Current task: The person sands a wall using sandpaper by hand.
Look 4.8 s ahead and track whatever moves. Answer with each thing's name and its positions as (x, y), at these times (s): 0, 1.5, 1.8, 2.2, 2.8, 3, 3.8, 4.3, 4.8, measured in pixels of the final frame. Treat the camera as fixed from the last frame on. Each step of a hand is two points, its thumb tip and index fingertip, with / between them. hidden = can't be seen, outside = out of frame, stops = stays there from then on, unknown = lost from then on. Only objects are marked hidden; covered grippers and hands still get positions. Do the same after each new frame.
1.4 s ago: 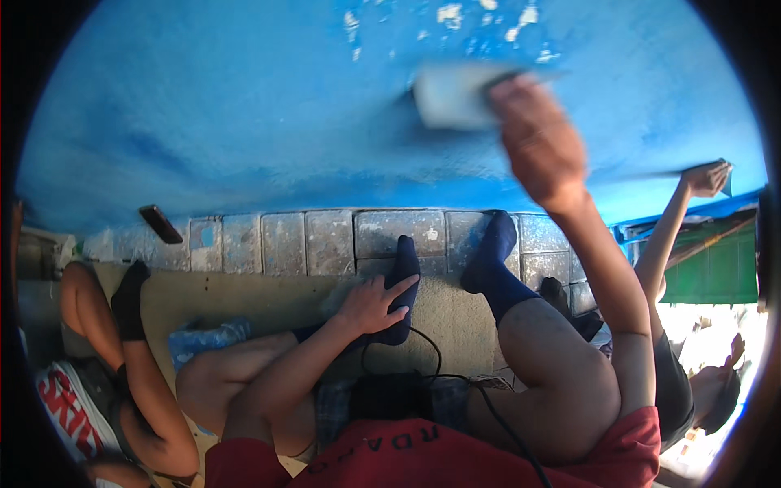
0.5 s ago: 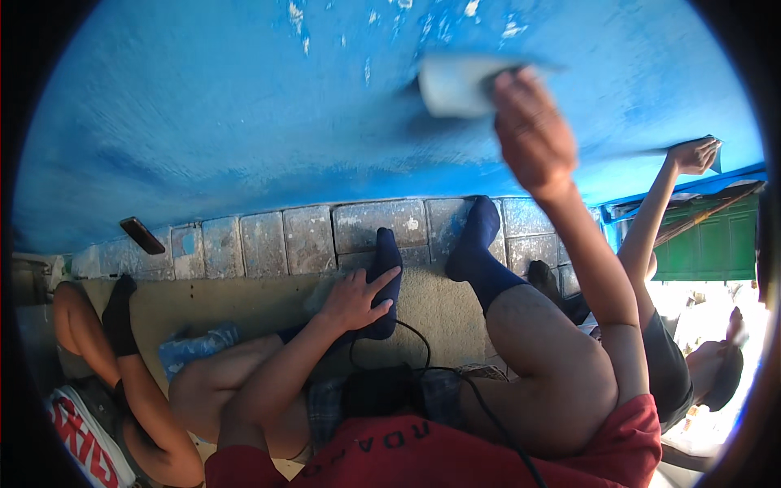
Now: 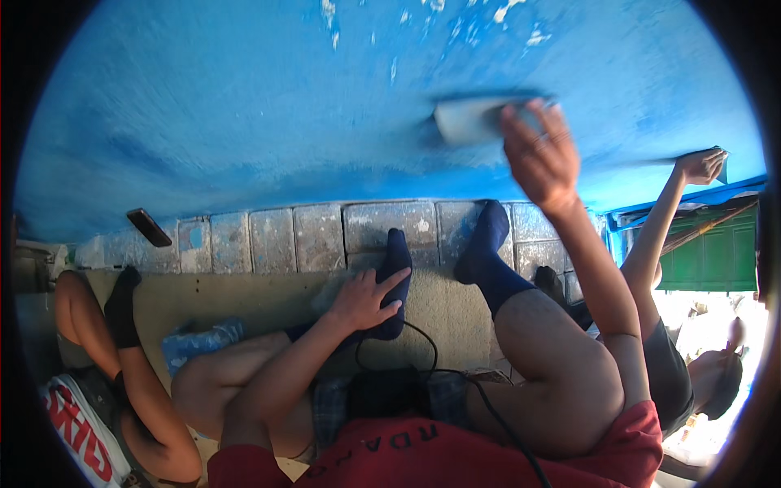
gray sandpaper sheet: (488, 118) (457, 151) (458, 144) (441, 147) (459, 140) (447, 150) (462, 133) (489, 101) (458, 61)
left hand: (397, 301)/(406, 266) (397, 304)/(406, 268) (398, 304)/(406, 268) (398, 304)/(406, 268) (397, 303)/(405, 268) (396, 304)/(404, 269) (392, 290)/(391, 250) (357, 286)/(352, 247) unknown
right hand: (509, 137)/(506, 132) (486, 168)/(483, 165) (478, 168)/(471, 156) (448, 170)/(437, 158) (472, 157)/(459, 139) (464, 162)/(450, 146) (470, 159)/(457, 141) (489, 127)/(482, 101) (486, 83)/(472, 59)

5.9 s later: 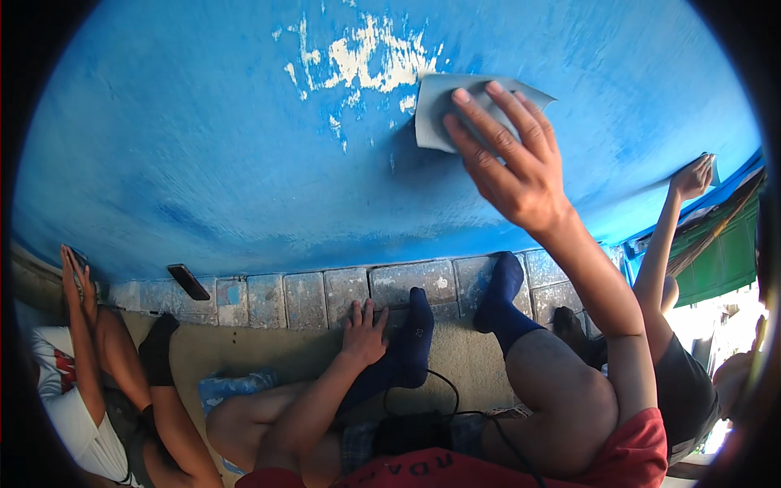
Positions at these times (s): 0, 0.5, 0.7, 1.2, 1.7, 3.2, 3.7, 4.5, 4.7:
gray sandpaper sheet: (476, 113) (478, 127) (479, 130) (456, 125) outside (413, 149) (404, 150) (375, 85) (356, 104)
right hand: (481, 144)/(461, 120) (489, 147)/(467, 125) (489, 147)/(467, 126) (467, 155)/(439, 134) (422, 89)/(394, 57) (414, 190)/(393, 165) (529, 205)/(518, 185) (481, 272)/(473, 264) (480, 271)/(472, 264)

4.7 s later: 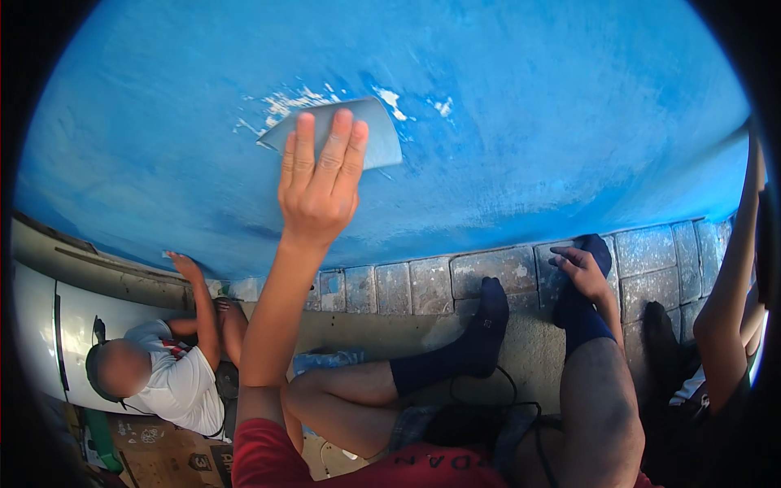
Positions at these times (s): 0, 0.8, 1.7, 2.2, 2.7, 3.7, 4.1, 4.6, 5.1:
gray sandpaper sheet: (334, 137) (288, 123) (287, 110) (209, 114) (250, 184) (359, 124) (436, 79) (428, 114) (396, 106)
left hand: (319, 144)/(330, 109) (292, 137)/(294, 103) (287, 128)/(289, 87) (243, 137)/(228, 100) (267, 194)/(259, 166) (370, 135)/(378, 93) (444, 121)/(481, 80) (426, 131)/(459, 98) (390, 126)/(423, 91)
right hand: (560, 260)/(554, 251) (563, 255)/(558, 248) (564, 256)/(559, 249) (568, 256)/(562, 248) (568, 253)/(563, 247) stops

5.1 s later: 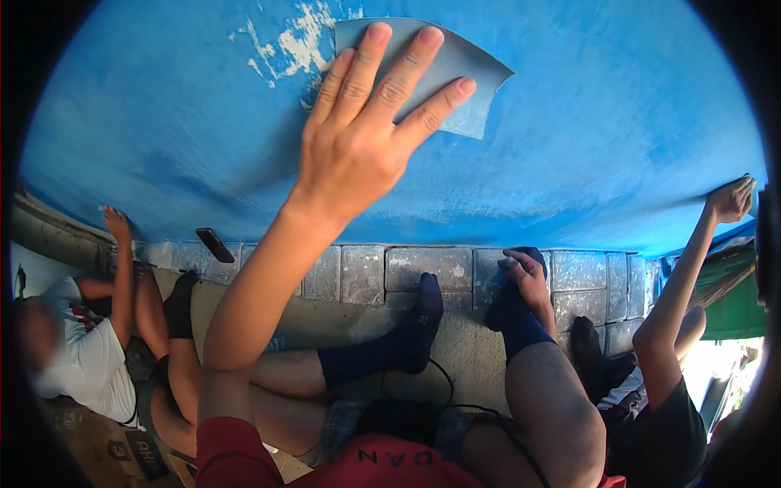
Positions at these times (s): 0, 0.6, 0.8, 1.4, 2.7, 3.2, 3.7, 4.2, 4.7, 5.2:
gray sandpaper sheet: (419, 77) (361, 71) (387, 52) (443, 47) (439, 102) (445, 104) (398, 19) (397, 41) (375, 89) (381, 144)
left hand: (399, 95)/(458, 72) (352, 91)/(404, 61) (375, 92)/(430, 52) (441, 89)/(494, 57) (440, 142)/(477, 109) (427, 220)/(451, 151) (374, 315)/(360, 283) (378, 324)/(358, 286) unknown
right hand: (510, 259)/(505, 252) (510, 257)/(504, 251) (511, 259)/(506, 252) (512, 257)/(506, 252) (512, 290)/(505, 283) (460, 148)/(438, 120) (432, 89)/(392, 61) (421, 106)/(384, 73) (419, 118)/(377, 91) (424, 148)/(383, 130)

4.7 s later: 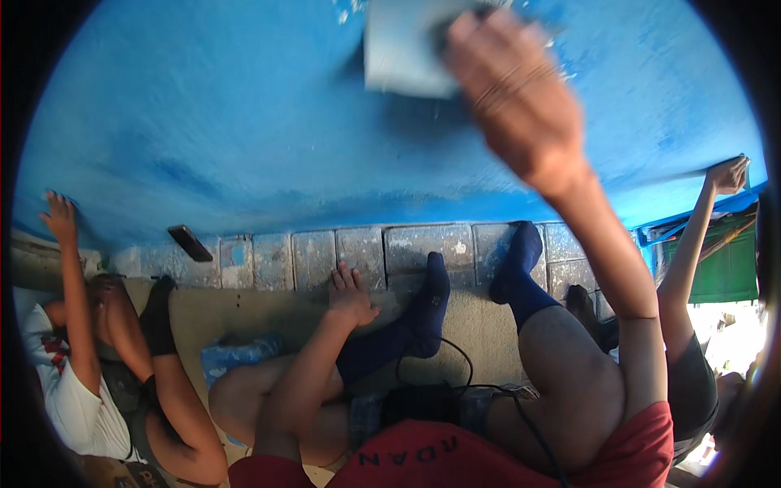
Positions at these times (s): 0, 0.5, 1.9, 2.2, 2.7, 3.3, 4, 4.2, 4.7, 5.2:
gray sandpaper sheet: (445, 49) (431, 111) (468, 12) (421, 61) (478, 40) (465, 89) (531, 57) (504, 109) (559, 44) (492, 94)
right hand: (485, 88)/(457, 51) (476, 120)/(441, 96) (502, 66)/(465, 30) (484, 76)/(438, 51) (510, 90)/(480, 55) (512, 116)/(486, 85) (561, 92)/(549, 61) (549, 121)/(533, 94) (562, 99)/(550, 64) (522, 125)/(505, 97)

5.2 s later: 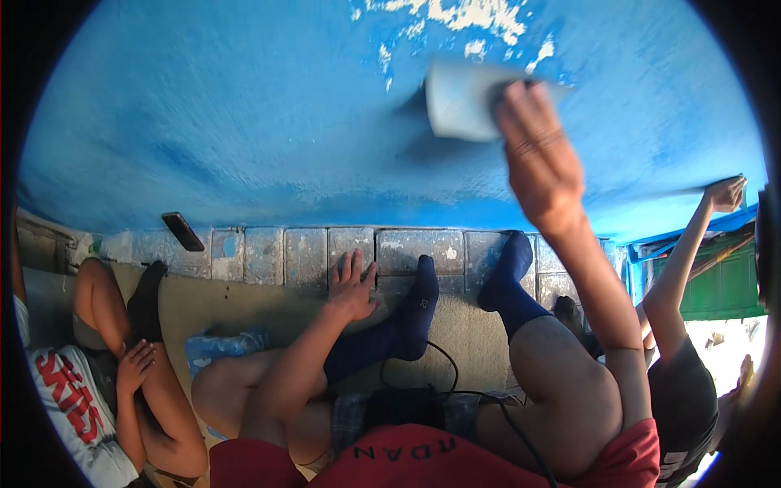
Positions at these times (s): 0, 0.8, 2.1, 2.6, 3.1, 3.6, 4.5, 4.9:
gray sandpaper sheet: (491, 101) (417, 113) (399, 129) (498, 93) (542, 79) (490, 158) (476, 159) (513, 125)
right hand: (518, 132)/(502, 104) (466, 135)/(437, 104) (451, 143)/(423, 111) (523, 133)/(510, 102) (554, 121)/(539, 91) (531, 164)/(513, 145) (518, 170)/(500, 149) (530, 151)/(518, 126)

